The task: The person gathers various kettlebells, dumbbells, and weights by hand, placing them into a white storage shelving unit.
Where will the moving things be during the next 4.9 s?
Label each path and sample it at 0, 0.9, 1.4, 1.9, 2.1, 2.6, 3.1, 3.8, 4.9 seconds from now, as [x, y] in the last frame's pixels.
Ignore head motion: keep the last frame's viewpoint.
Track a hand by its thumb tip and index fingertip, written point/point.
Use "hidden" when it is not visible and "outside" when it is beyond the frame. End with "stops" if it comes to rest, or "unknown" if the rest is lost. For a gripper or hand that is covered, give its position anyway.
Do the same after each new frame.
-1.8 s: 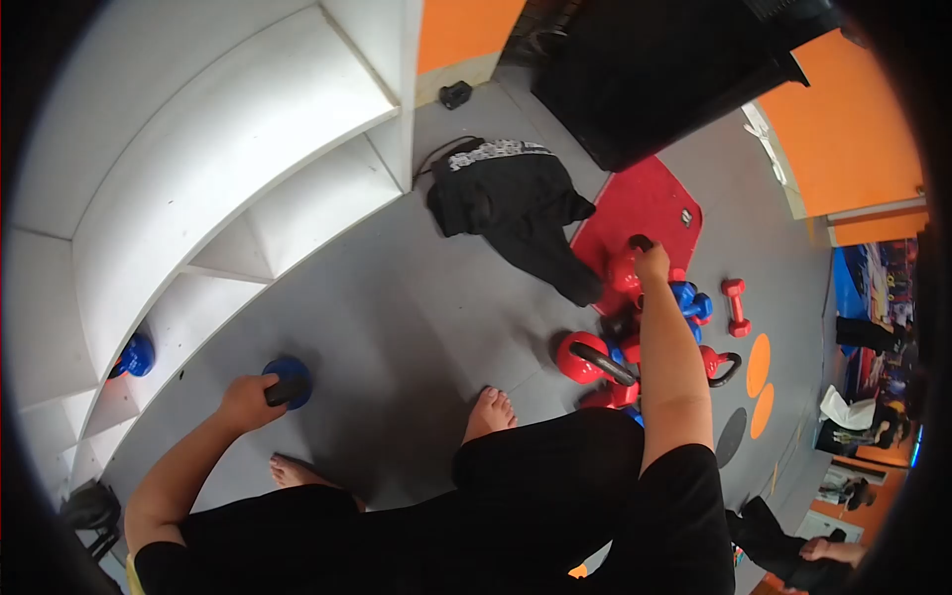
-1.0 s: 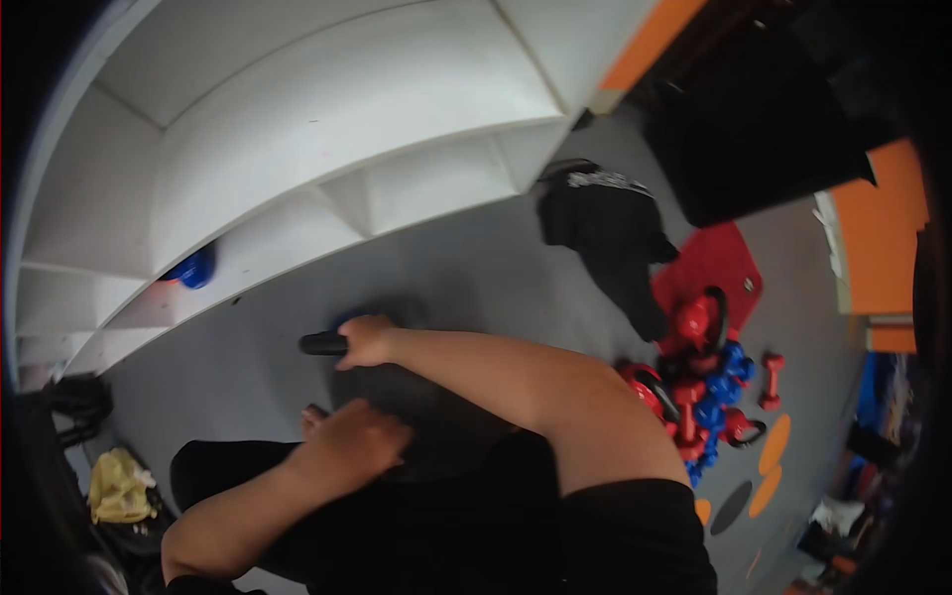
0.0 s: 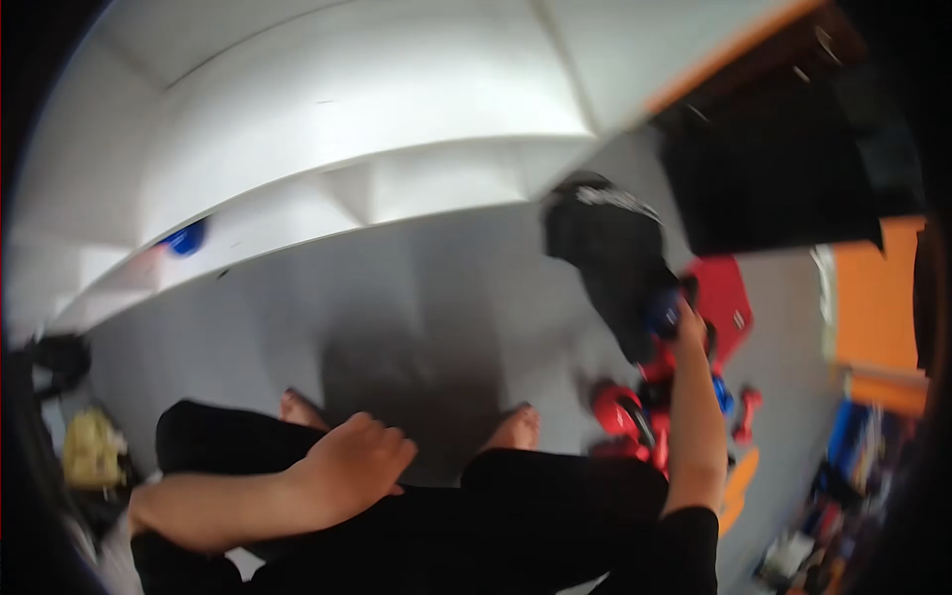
blue kettlebell: [184, 238] [183, 248] [241, 316] [432, 397] [427, 371] [438, 383] [438, 383] [438, 383] [605, 324]
orange kettlebell: hidden hidden hidden hidden hidden hidden hidden [173, 259] [369, 382]
left hand: [397, 492]/[389, 454] [179, 247]/[170, 231] [240, 318]/[235, 310] [427, 448]/[428, 445] [436, 418]/[438, 415] [327, 316]/[331, 290] [153, 232]/[148, 222] [171, 260]/[165, 253] [365, 409]/[370, 403]
right hand: [681, 299]/[677, 301] [469, 427]/[487, 376] [446, 418]/[431, 367] [487, 400]/[487, 359] [489, 395]/[485, 356] [449, 402]/[450, 362] [433, 405]/[434, 368] [416, 398]/[443, 373] [606, 350]/[609, 344]

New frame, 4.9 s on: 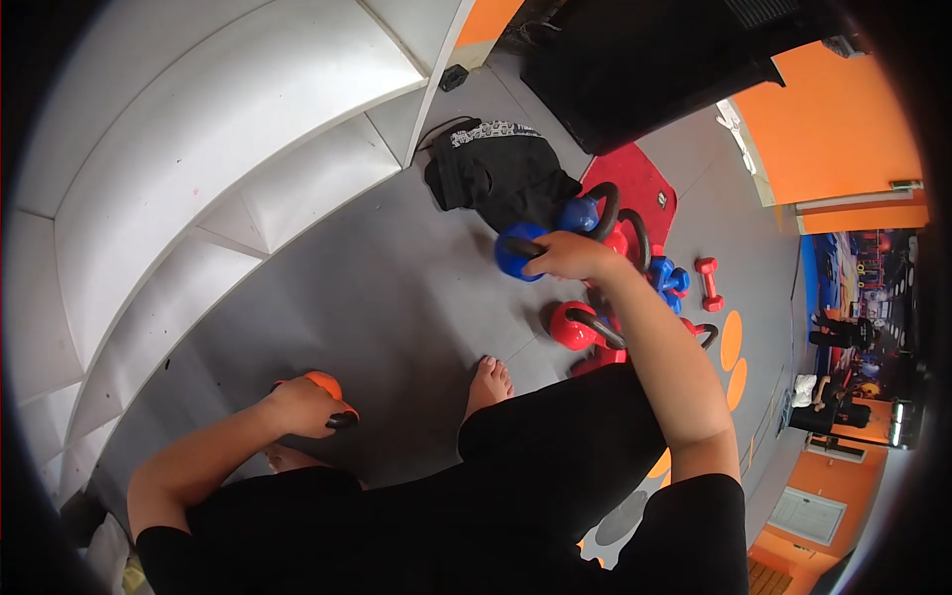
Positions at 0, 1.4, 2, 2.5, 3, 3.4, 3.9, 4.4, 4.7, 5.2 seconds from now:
blue kettlebell: [522, 251] [566, 279] stops
orange kettlebell: [324, 399] [389, 356] [368, 358] [353, 347] [353, 347] [346, 351] [343, 355] [339, 358] [333, 365] [362, 358]
left hand: [332, 426]/[334, 419] [402, 387]/[395, 372] [378, 384]/[370, 359] [369, 368]/[371, 347] [368, 372]/[370, 344] [362, 383]/[362, 339] [381, 375]/[384, 338] unknown
right hand: [527, 274]/[530, 267] [685, 426]/[697, 420] [567, 580]/[581, 588] [520, 484]/[621, 427] [129, 173]/[143, 104] [480, 568]/[470, 558] [460, 466]/[440, 436] [374, 402]/[356, 371] [359, 387]/[344, 359] [383, 375]/[376, 362]

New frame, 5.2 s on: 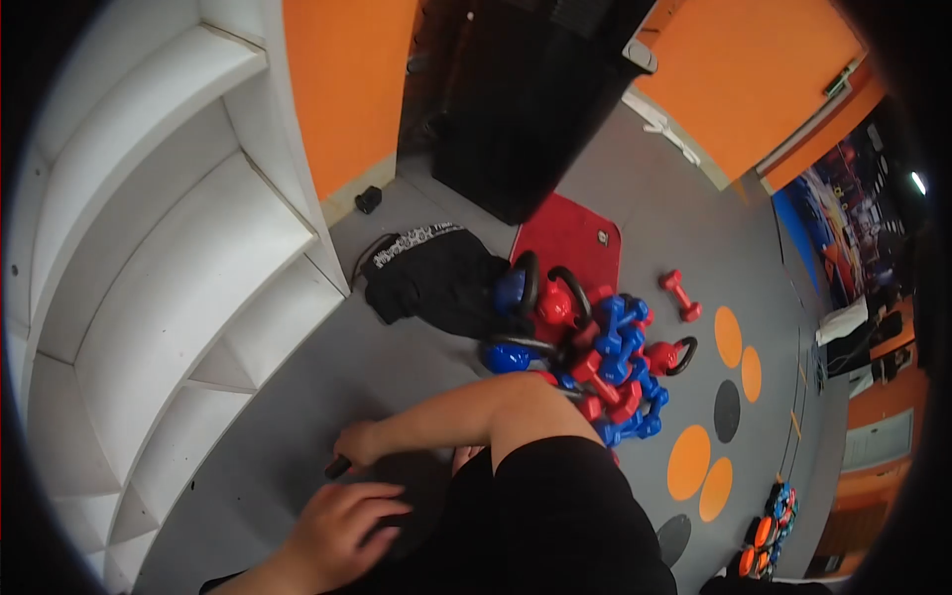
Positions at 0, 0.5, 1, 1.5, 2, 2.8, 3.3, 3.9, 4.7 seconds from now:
orange kettlebell: [342, 461] [463, 376] [493, 407] stops
blue kettlebell: hidden hidden hidden hidden hidden [215, 465] [357, 498] stops
left hand: [392, 535]/[403, 514] [336, 544]/[329, 520] [295, 513]/[289, 493] [148, 467]/[140, 465] [136, 450]/[136, 450] [206, 473]/[207, 477] [348, 523]/[345, 516] [162, 385]/[151, 370] [173, 400]/[168, 388]
right hand: [358, 472]/[352, 463] [476, 395]/[477, 383] [507, 417]/[512, 404] [499, 450]/[501, 422] [399, 496]/[431, 476] [479, 489]/[482, 470] [481, 483]/[494, 467] [463, 489]/[481, 474] [461, 486]/[481, 472]

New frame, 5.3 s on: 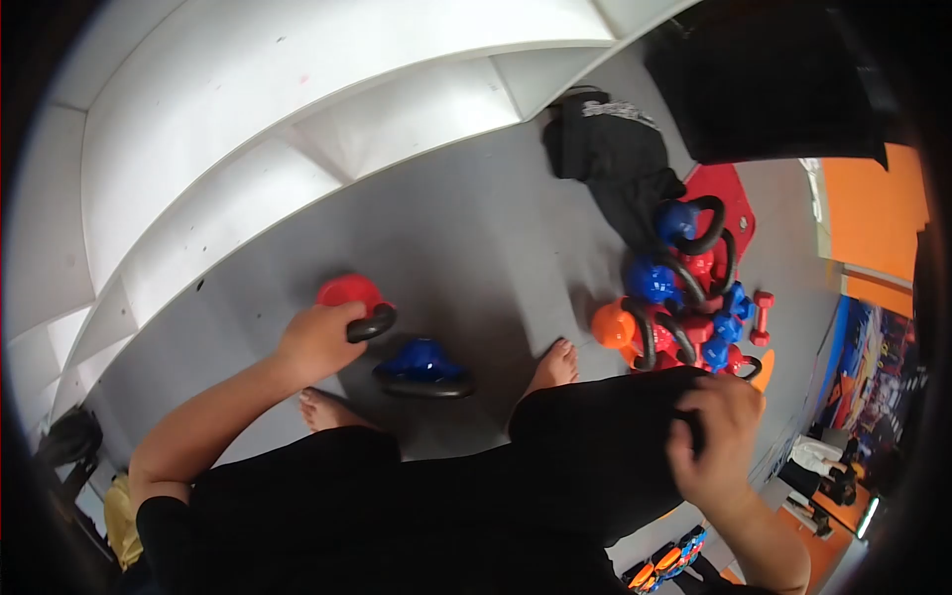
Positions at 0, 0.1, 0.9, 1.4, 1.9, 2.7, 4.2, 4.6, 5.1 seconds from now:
blue kettlebell: [422, 367] [422, 367] [588, 284] [765, 236] [734, 238] [734, 248] stops
red kettlebell: [353, 303] [355, 302] [355, 308] [359, 306] [358, 305] [600, 276] stops
left hand: [359, 339]/[358, 326] [359, 325]/[356, 313] [361, 334]/[352, 326] [377, 335]/[369, 323] [381, 328]/[372, 318] [654, 292]/[641, 274] [171, 302]/[165, 293] [150, 316]/[145, 305] [255, 352]/[262, 335]
right hand: [683, 426]/[690, 404] [614, 437]/[622, 389] [629, 332]/[616, 306] [773, 228]/[772, 232] [737, 231]/[733, 237] [735, 393]/[730, 371] [646, 395]/[655, 406] [676, 402]/[679, 409] [695, 410]/[694, 405]

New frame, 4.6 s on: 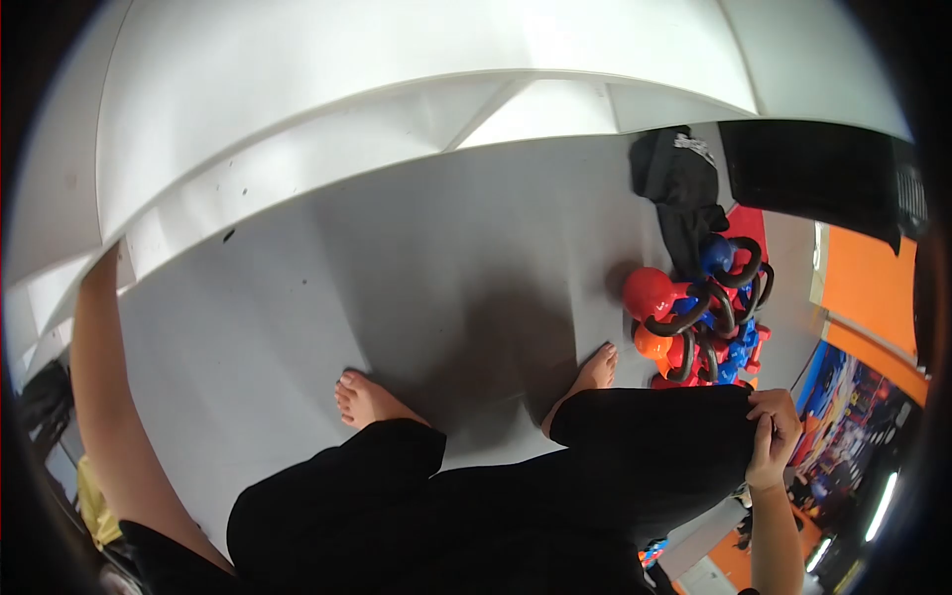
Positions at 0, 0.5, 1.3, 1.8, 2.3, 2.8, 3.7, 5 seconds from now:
lime green kettlebell: hidden [341, 319] [657, 219] stops
blue kettlebell: hidden hidden hidden hidden hidden [239, 155] [631, 317] [720, 234]
left hand: [154, 266]/[149, 252] [334, 336]/[343, 314] [684, 256]/[687, 253] [563, 236]/[594, 226] [195, 116]/[193, 93] [232, 153]/[227, 139] [652, 353]/[659, 338] [612, 476]/[617, 466]
right hand: [764, 412]/[758, 418] [764, 420]/[765, 416] [780, 406]/[785, 407] [769, 427]/[769, 425] [759, 431]/[760, 436] [756, 436]/[758, 435] [771, 416]/[778, 405] [743, 218]/[741, 221]

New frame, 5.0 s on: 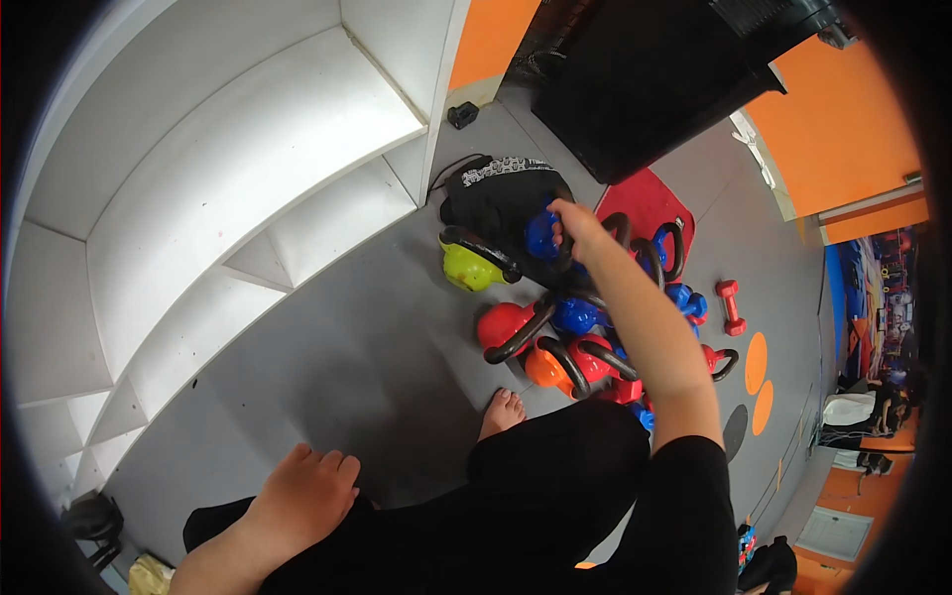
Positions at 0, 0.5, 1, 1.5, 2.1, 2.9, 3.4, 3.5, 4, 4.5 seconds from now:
blue kettlebell: [547, 235] [537, 260] [528, 279] stops
left hand: [353, 493]/[343, 482] [357, 454]/[351, 434] [366, 455]/[364, 424] [356, 447]/[354, 413] [368, 462]/[354, 424] [229, 573]/[251, 552] unknown
right hand: [549, 206]/[556, 209] [541, 235]/[543, 240] [533, 235]/[556, 233] [717, 519]/[621, 465] [677, 521]/[607, 421] [646, 502]/[635, 495] unknown

